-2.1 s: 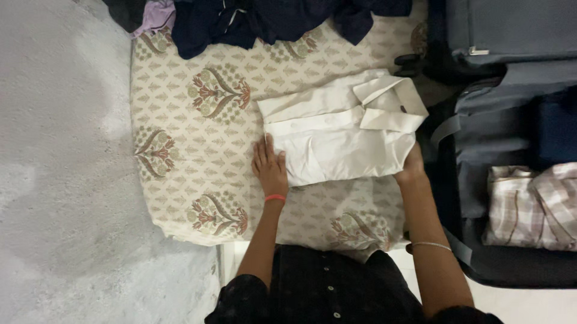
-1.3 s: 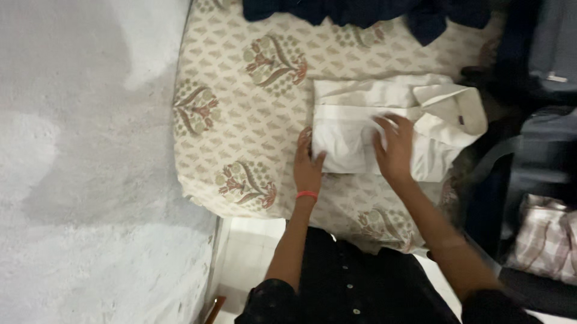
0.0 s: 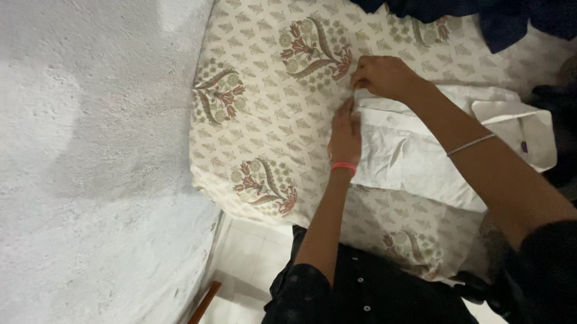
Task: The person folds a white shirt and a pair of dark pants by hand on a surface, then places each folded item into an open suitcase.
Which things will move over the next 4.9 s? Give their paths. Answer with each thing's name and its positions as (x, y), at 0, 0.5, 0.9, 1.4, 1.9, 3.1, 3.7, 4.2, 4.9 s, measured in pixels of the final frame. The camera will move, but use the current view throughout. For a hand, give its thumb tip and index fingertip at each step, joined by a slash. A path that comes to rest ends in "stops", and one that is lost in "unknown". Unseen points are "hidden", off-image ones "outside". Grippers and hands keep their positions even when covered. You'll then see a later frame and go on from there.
white collared shirt: (446, 144) (446, 146) (443, 145) (445, 146) (445, 148) (439, 154) (431, 167) (433, 164) (418, 167)
left hand: (358, 113)/(350, 99) (361, 114)/(356, 109) (360, 112)/(354, 105) (361, 113)/(356, 108) (361, 113)/(354, 105) (347, 84)/(349, 84) (346, 89)/(347, 87) (373, 98)/(371, 97) (364, 102)/(366, 80)
right hand: (359, 87)/(356, 88) (363, 85)/(366, 84) (362, 94)/(370, 83) (361, 90)/(361, 85) (359, 89)/(358, 88) (342, 152)/(347, 126) (340, 161)/(346, 136) (339, 161)/(343, 138) (443, 111)/(448, 104)

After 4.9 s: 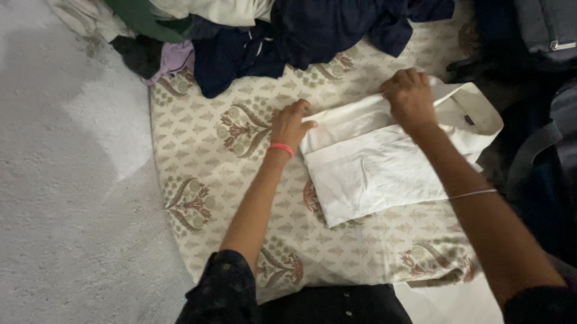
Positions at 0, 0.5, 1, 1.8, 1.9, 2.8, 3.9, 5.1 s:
white collared shirt: (397, 151) (394, 137) (406, 137) (411, 134) (412, 131) (402, 92) (401, 168) (442, 135)
left hand: (317, 125)/(308, 107) (362, 163)/(353, 136) (400, 202)/(411, 174) (400, 188)/(406, 172) (402, 184)/(403, 167) (338, 69)/(330, 81) (392, 191)/(376, 164) (369, 141)/(366, 126)
right hand: (385, 94)/(385, 86) (421, 171)/(423, 139) (480, 167)/(488, 164) (427, 165)/(417, 163) (421, 158)/(414, 156) (449, 94)/(447, 89) (402, 171)/(407, 141) (486, 113)/(492, 87)

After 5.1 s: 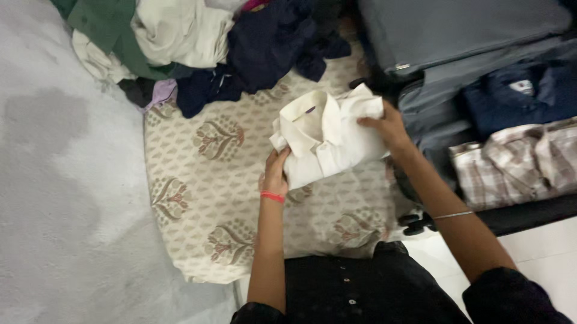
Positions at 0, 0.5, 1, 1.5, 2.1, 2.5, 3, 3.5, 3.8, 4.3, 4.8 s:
white collared shirt: (329, 137) (445, 110) (442, 112) (448, 115) (442, 119) (434, 114) (441, 121) (440, 117) (453, 99) stops
left hand: (288, 146)/(290, 138) (409, 112)/(400, 106) (413, 124)/(402, 99) (425, 124)/(413, 102) (453, 135)/(434, 111) (421, 127)/(394, 116) (439, 148)/(409, 132) (441, 149)/(417, 127) (408, 126)/(402, 98) (309, 126)/(292, 100) (273, 116)/(256, 94)
right hand: (359, 122)/(364, 105) (505, 101)/(503, 86) (481, 105)/(486, 92) (486, 105)/(508, 77) (461, 113)/(471, 91) (465, 123)/(477, 97) (471, 112)/(481, 90) (462, 125)/(473, 100) (415, 115)/(421, 86) (306, 118)/(300, 92) (288, 96)/(281, 70)

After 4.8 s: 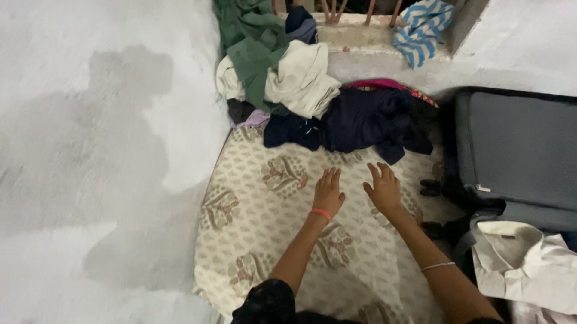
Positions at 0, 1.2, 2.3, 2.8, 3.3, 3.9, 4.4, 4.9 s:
navy blue pants: (368, 121) (355, 207) (285, 225) (333, 193) (336, 212) (354, 214) (350, 214) (342, 217)
black garment: (421, 115) (377, 154) (375, 162) (402, 97) (381, 126) stops
left hand: (343, 194)/(338, 169) (331, 193)/(327, 185) (337, 220)/(315, 184) (333, 213)/(329, 191) (326, 228)/(322, 197) (278, 245)/(258, 226) (272, 228)/(274, 227) (256, 206)/(251, 201)
right hand: (365, 184)/(371, 161) (351, 227)/(349, 212) (358, 194)/(352, 169) (398, 104)/(445, 87) (362, 213)/(367, 211) (413, 193)/(425, 196) (331, 243)/(326, 212) (362, 212)/(358, 201)

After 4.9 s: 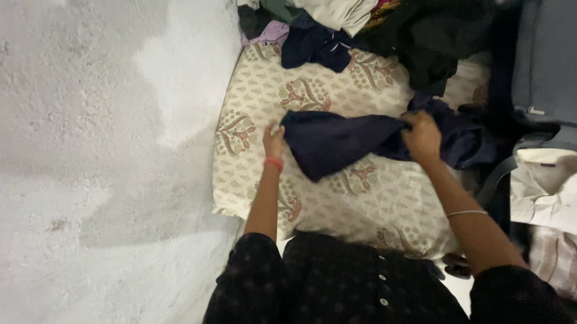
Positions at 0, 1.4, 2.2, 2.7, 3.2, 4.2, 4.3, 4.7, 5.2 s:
navy blue pants: (379, 137) (393, 113) (380, 136) (386, 136) (370, 126) (359, 109) (356, 107) (353, 110) (352, 110)
left hand: (283, 126)/(277, 120) (312, 102)/(318, 103) (296, 68)/(299, 73) (322, 102)/(327, 90) (278, 99)/(268, 83) (262, 98)/(259, 85) (265, 96)/(263, 83) (262, 98)/(259, 84) (261, 100)/(258, 89)
right hand: (405, 131)/(401, 119) (418, 62)/(414, 48) (341, 157)/(332, 150) (338, 105)/(339, 91) (336, 154)/(339, 137) (432, 105)/(428, 89) (413, 115)/(412, 92) (350, 123)/(350, 117) (363, 112)/(358, 101)

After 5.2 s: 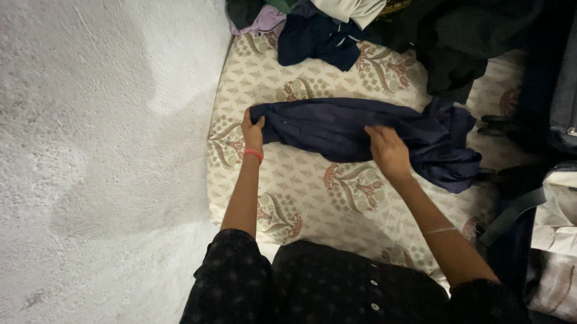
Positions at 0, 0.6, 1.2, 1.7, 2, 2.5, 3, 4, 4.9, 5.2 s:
navy blue pants: (361, 131) (362, 136) (360, 136) (357, 136) (360, 135) (366, 132) (368, 155) (379, 170) (410, 130) (377, 148)
left hand: (264, 118)/(260, 106) (264, 126)/(261, 112) (265, 128)/(263, 114) (261, 121)/(255, 109) (260, 123)/(258, 110) (263, 118)/(265, 108) (273, 92)/(273, 83) (359, 146)/(354, 131) (307, 92)/(301, 88) (299, 131)/(293, 122)
right hand: (373, 140)/(368, 128) (365, 135)/(366, 128) (361, 159)/(360, 154) (371, 122)/(371, 120) (354, 161)/(354, 150) (402, 128)/(399, 128) (405, 164)/(408, 153) (360, 139)/(359, 133) (483, 156)/(495, 155) (402, 196)/(406, 191)

